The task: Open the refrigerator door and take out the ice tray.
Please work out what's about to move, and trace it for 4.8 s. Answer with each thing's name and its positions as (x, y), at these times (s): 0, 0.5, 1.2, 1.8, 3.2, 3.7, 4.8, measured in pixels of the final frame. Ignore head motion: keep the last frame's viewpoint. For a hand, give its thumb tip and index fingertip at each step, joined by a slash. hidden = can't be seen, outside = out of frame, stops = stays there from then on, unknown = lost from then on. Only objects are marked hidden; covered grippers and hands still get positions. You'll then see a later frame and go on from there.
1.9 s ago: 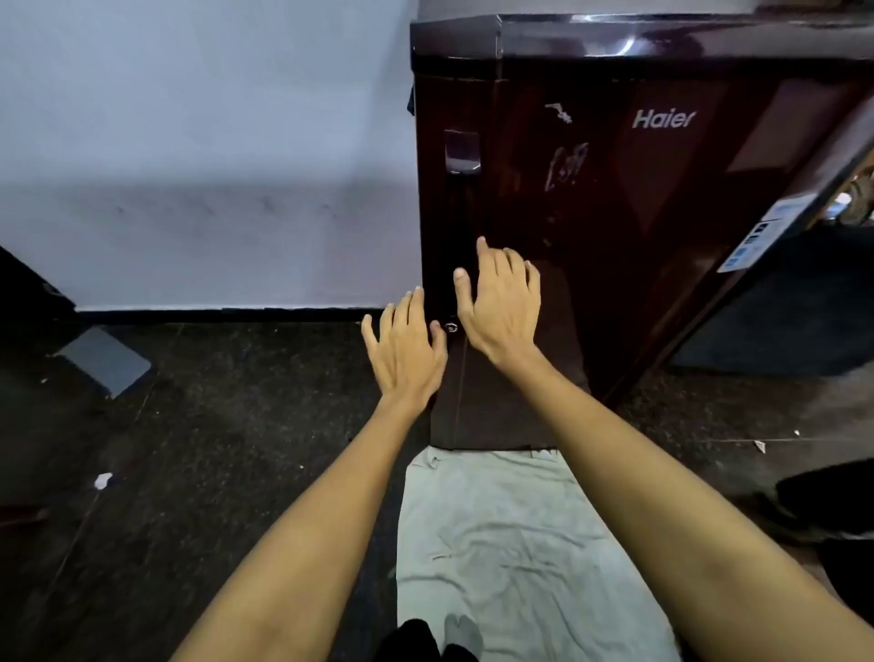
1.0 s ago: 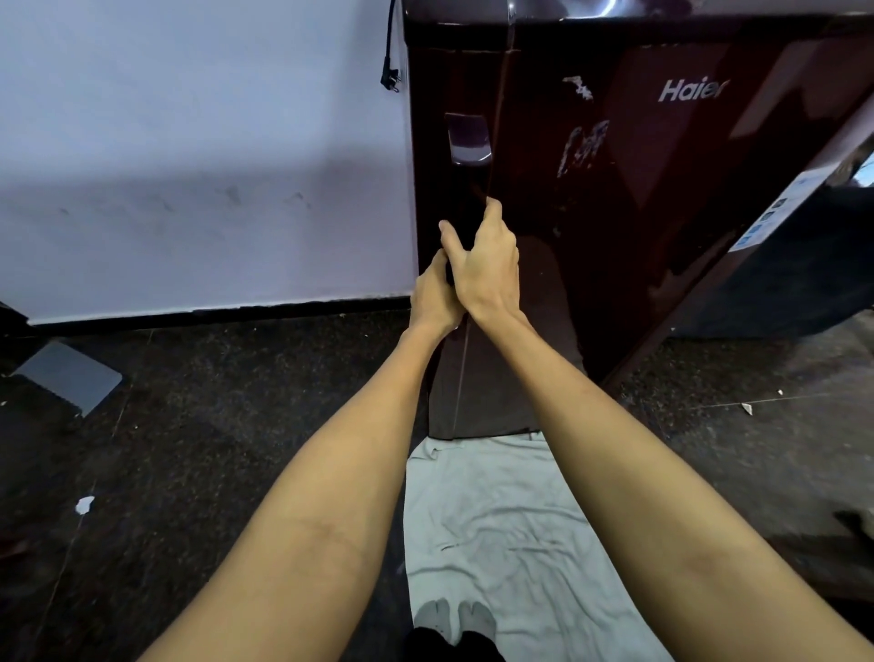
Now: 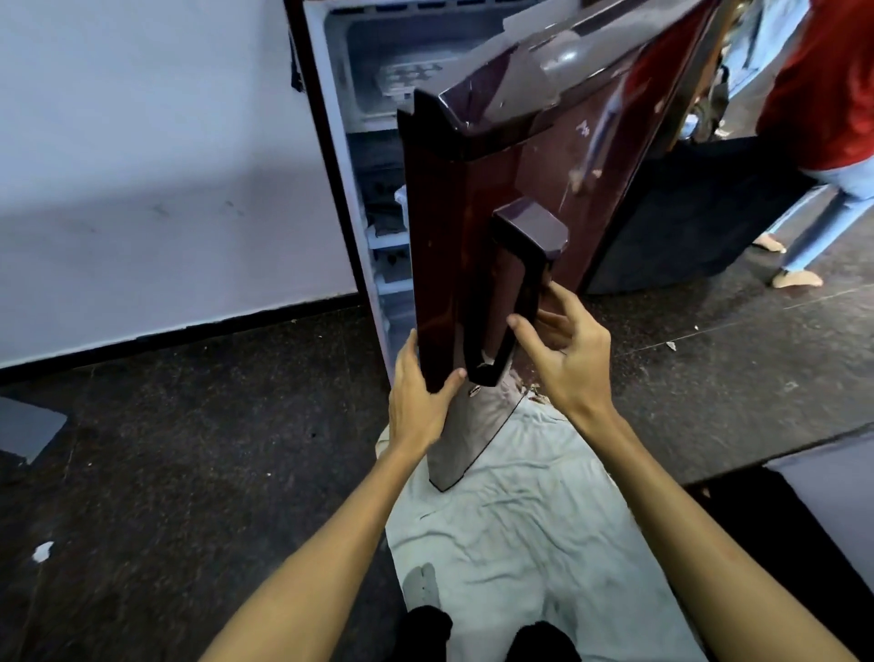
maroon refrigerator door: (512, 232) (602, 273) (732, 298) (762, 302) (719, 246) stops
white ice tray: (415, 74) (415, 74) (415, 74) (415, 74) (415, 74) (415, 74) (439, 79)
left hand: (463, 368)/(415, 330) (585, 423)/(535, 399) (761, 456)/(743, 456) outside/(836, 423) (619, 397)/(610, 400) (453, 234)/(448, 239) (418, 74)/(379, 78)
right hand: (512, 316)/(540, 273) (675, 373)/(691, 328) (868, 439)/outside outside (672, 406)/(670, 382) (543, 236)/(546, 216) (485, 59)/(496, 64)

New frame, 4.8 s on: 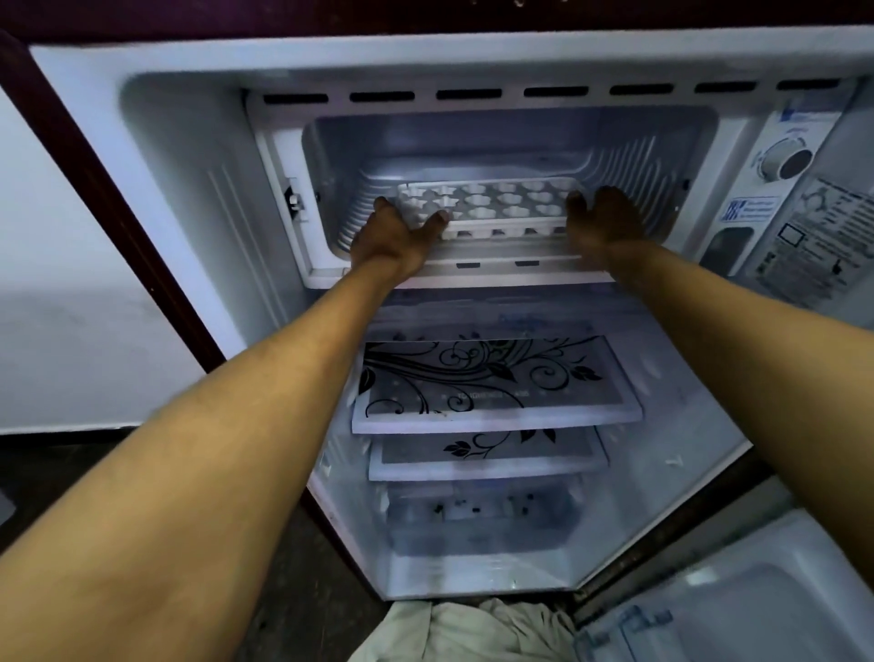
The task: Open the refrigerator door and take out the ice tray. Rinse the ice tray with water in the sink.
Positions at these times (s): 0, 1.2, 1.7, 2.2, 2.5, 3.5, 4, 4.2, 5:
white ice tray: (494, 206) (547, 578) outside hidden hidden hidden hidden hidden hidden
left hand: (449, 204)/(392, 201) outside/(308, 590) outside unknown
right hand: (574, 187)/(592, 194) outside/(800, 604) outside unknown

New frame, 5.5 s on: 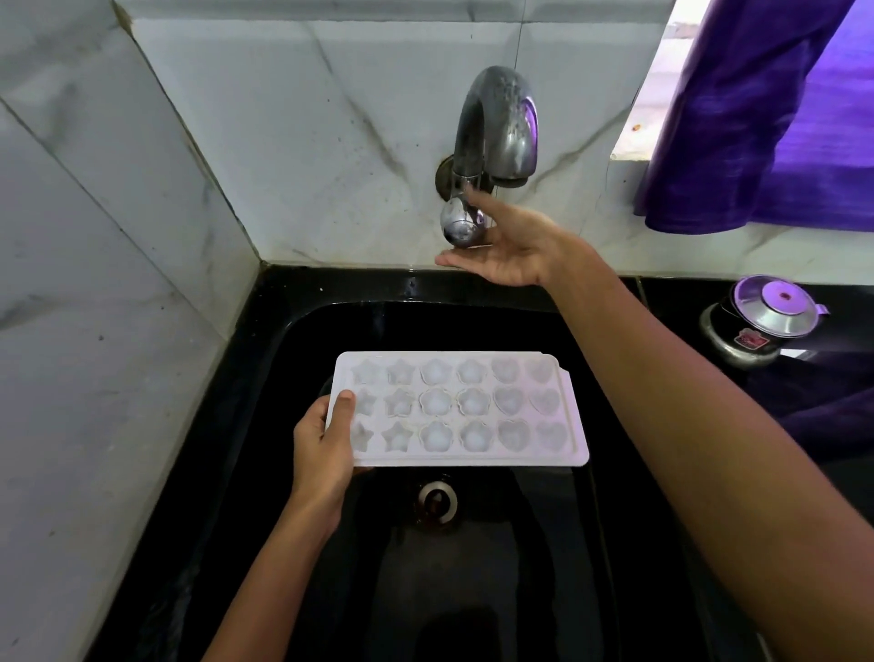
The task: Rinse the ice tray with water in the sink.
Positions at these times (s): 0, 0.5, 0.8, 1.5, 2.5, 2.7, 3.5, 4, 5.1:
white ice tray: (455, 408) (448, 408) (443, 406) (435, 408) (451, 399) (440, 395) (473, 392) (486, 386) (550, 382)
left hand: (347, 392)/(365, 394) (340, 390)/(356, 395) (335, 390)/(353, 393) (330, 394)/(346, 398) (339, 383)/(357, 389) (328, 383)/(346, 389) (361, 369)/(381, 380) (373, 361)/(395, 377) (436, 348)/(460, 353)
right hand: (454, 191)/(448, 225) (440, 194)/(442, 214) (440, 193)/(442, 214) (440, 395)/(471, 335) (400, 481)/(437, 376) (454, 450)/(494, 360) (438, 432)/(438, 375) (450, 418)/(440, 364) (499, 389)/(514, 334)

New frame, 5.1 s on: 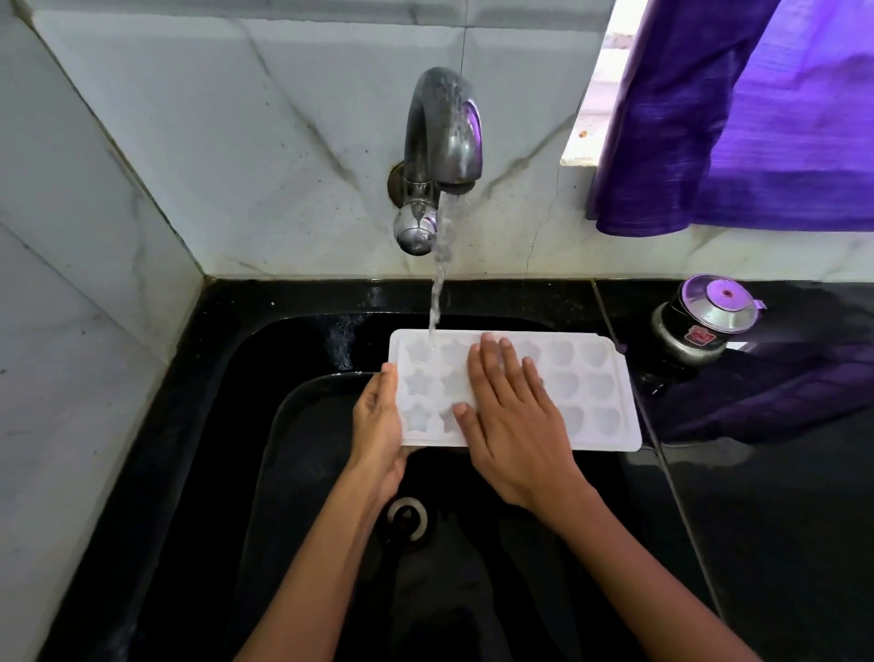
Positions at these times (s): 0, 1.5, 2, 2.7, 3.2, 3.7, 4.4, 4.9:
white ice tray: (512, 389) (404, 404) (422, 476) (435, 562) (408, 519) (409, 427) (394, 407) (396, 410)
left hand: (395, 361)/(421, 365) (277, 388)/(317, 380) (281, 463)/(330, 464) (250, 540)/(352, 536) (289, 536)/(315, 525) (288, 429)/(311, 417) (272, 408)/(290, 397) (276, 409)/(294, 399)
right hand: (460, 400)/(474, 342) (515, 378)/(522, 354) (539, 464)/(541, 431) (558, 561)/(557, 571) (559, 484)/(538, 467) (397, 449)/(403, 383) (400, 422)/(433, 346) (419, 430)/(447, 345)

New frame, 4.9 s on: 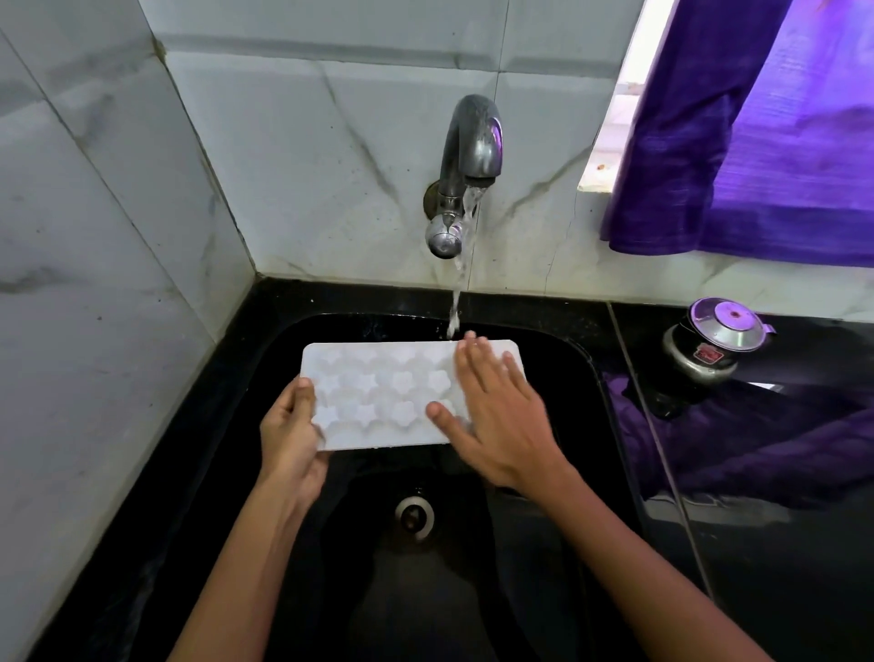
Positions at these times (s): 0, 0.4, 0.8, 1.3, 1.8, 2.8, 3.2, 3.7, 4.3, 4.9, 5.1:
white ice tray: (414, 393) (457, 399) (437, 384) (465, 387) (500, 384) (486, 376) (422, 379) (413, 385) (421, 444) (435, 543) (433, 556)
left hand: (308, 380)/(325, 372) (353, 382)/(371, 379) (338, 375)/(352, 367) (367, 375)/(378, 368) (400, 372)/(406, 364) (392, 362)/(399, 351) (332, 369)/(339, 358) (322, 379)/(330, 367) (319, 419)/(336, 425) (310, 484)/(375, 529) (322, 504)/(367, 536)
right hand: (433, 401)/(464, 335) (399, 402)/(433, 336) (442, 386)/(478, 324) (455, 379)/(464, 328) (438, 405)/(440, 370) (427, 373)/(419, 339) (455, 363)/(479, 306) (497, 347)/(524, 327) (524, 423)/(520, 404) (538, 542)/(537, 540) (547, 575)/(536, 563)

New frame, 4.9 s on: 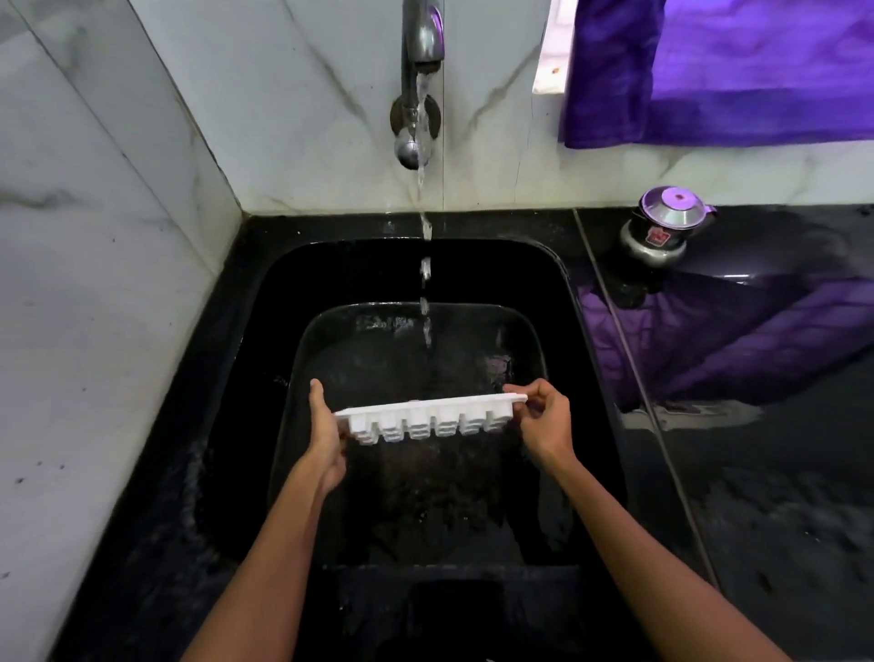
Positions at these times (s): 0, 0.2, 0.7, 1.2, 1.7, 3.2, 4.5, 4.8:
white ice tray: (430, 416) (430, 427) (404, 404) (366, 341) (358, 318) (357, 299) (357, 296) (350, 299)
left hand: (318, 376)/(379, 411) (331, 392)/(373, 421) (307, 405)/(336, 402) (276, 344)/(296, 343) (270, 321)/(290, 318) (269, 306)/(288, 303) (267, 301)/(288, 299) (260, 305)/(281, 303)
right hand: (519, 411)/(515, 405) (527, 435)/(516, 422) (509, 405)/(485, 410) (411, 306)/(424, 287) (405, 284)/(418, 274) (401, 261)/(427, 248) (413, 264)/(430, 272) (407, 266)/(423, 275)

